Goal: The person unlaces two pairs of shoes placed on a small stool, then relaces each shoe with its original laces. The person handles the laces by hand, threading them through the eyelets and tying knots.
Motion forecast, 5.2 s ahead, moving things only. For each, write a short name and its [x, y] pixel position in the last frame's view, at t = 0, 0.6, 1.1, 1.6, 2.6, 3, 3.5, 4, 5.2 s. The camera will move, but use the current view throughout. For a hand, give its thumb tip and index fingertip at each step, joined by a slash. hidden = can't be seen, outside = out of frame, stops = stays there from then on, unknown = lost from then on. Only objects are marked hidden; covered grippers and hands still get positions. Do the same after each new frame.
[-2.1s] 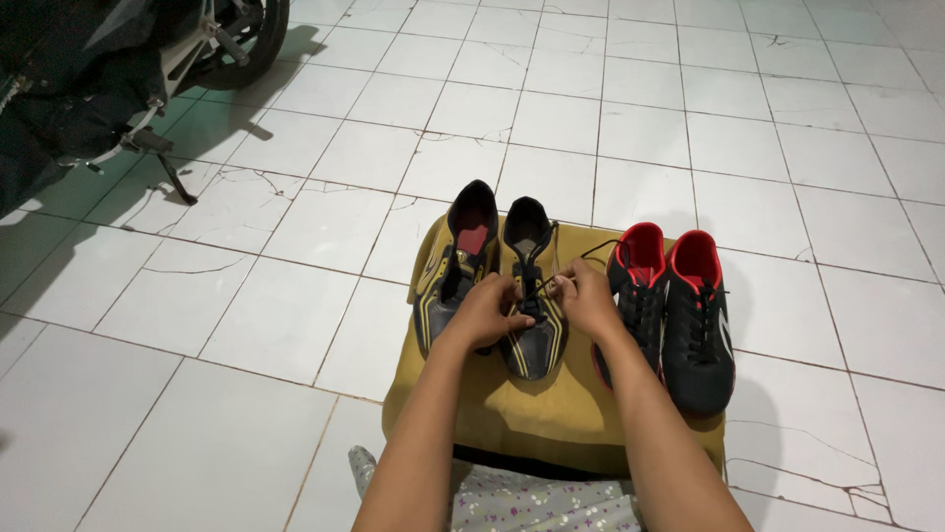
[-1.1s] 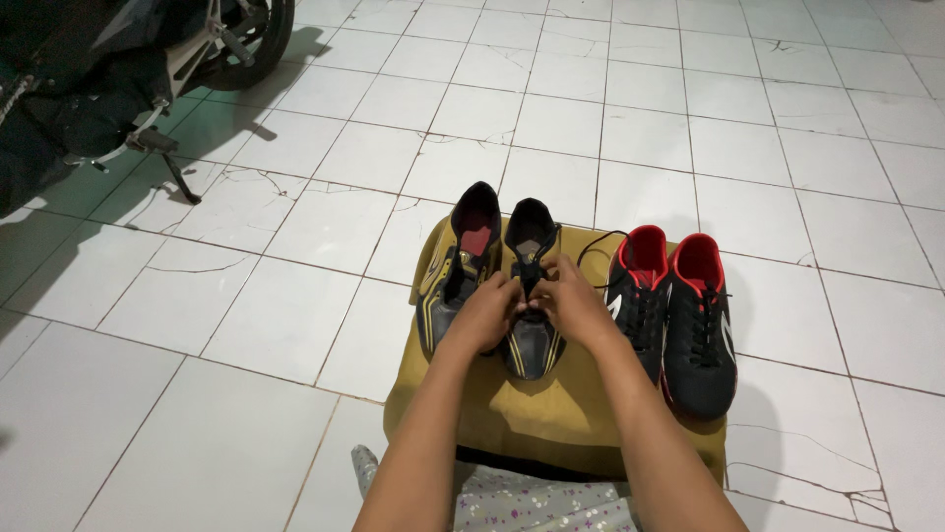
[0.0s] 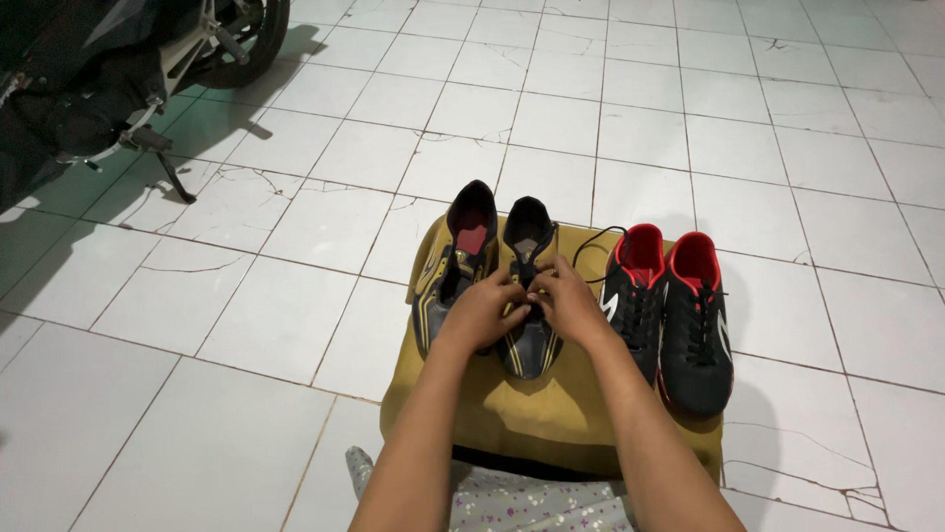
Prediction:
black shoelace: [532, 296] [529, 294] [537, 298] [570, 308] [580, 275] [582, 272] [589, 251] [534, 298] [539, 297]
left hand: [527, 312]/[526, 300] [521, 289]/[501, 286] [507, 272]/[498, 271] [531, 268]/[531, 248] [578, 267]/[579, 255] [551, 281]/[547, 277] [551, 267]/[546, 265] [482, 210]/[490, 212] [404, 197]/[414, 201]
right hand: [534, 299]/[533, 289] [534, 291]/[537, 286] [550, 307]/[559, 311] [561, 313]/[576, 333] [570, 280]/[564, 244] [689, 229]/[676, 214] [758, 220]/[757, 200] [551, 315]/[567, 278] [610, 286]/[608, 275]

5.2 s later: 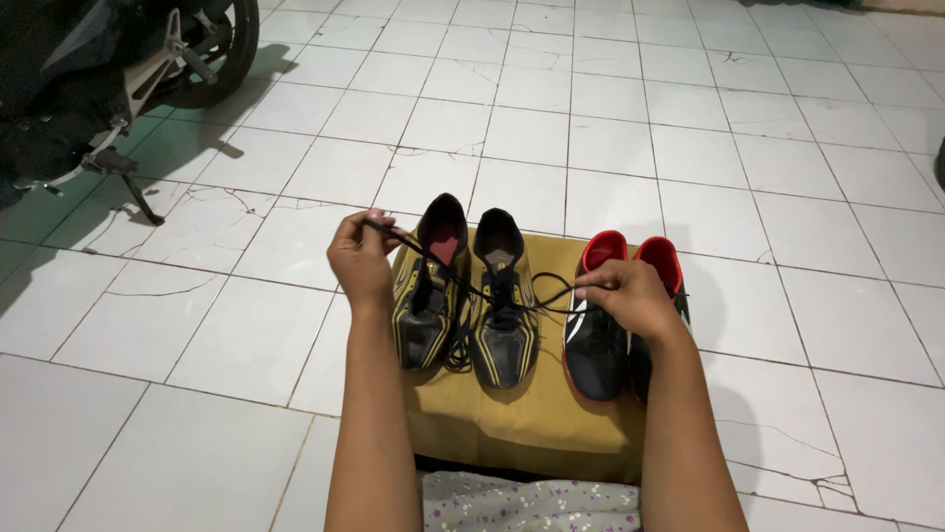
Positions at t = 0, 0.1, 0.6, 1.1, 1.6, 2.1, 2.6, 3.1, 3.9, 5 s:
black shoelace: [511, 306] [511, 307] [534, 302] [544, 299] [538, 308] [551, 306] [510, 296] [500, 264] [544, 314] [540, 332]
left hand: [374, 211]/[384, 214] [388, 205]/[398, 208] [544, 235]/[553, 230] [546, 262]/[544, 251] [490, 296]/[484, 262] [552, 334]/[539, 320] [455, 206]/[465, 212] [376, 244]/[375, 253] [553, 288]/[548, 286] [509, 318]/[514, 307]
right hand: [581, 294]/[579, 282] [582, 299]/[581, 289] [562, 313]/[570, 313] [549, 286]/[558, 301] [560, 286]/[569, 301] [583, 257]/[579, 265] [538, 268]/[508, 268] [582, 263]/[580, 261] [565, 261]/[563, 259] [536, 314]/[537, 309]

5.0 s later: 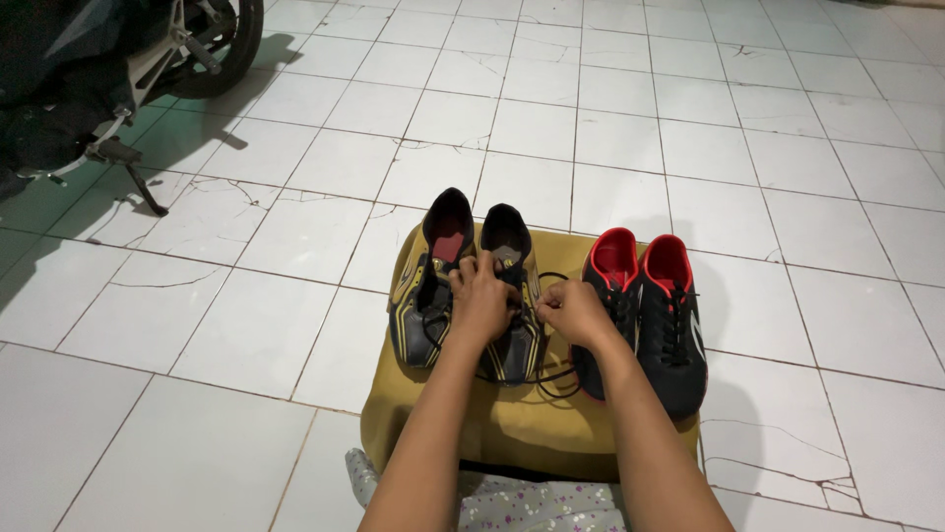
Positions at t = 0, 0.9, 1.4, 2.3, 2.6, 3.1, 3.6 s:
black shoelace: [543, 328] [539, 325] [535, 322] [504, 296] [493, 291] [512, 310] [531, 320]
left hand: [514, 314]/[519, 303] [513, 312]/[516, 305] [504, 304]/[506, 296] [430, 244]/[430, 248] [372, 230]/[372, 237] [404, 241]/[397, 212] [517, 296]/[513, 291]
right hand: [540, 310]/[542, 306] [527, 284]/[537, 291] [529, 290]/[540, 284] stops

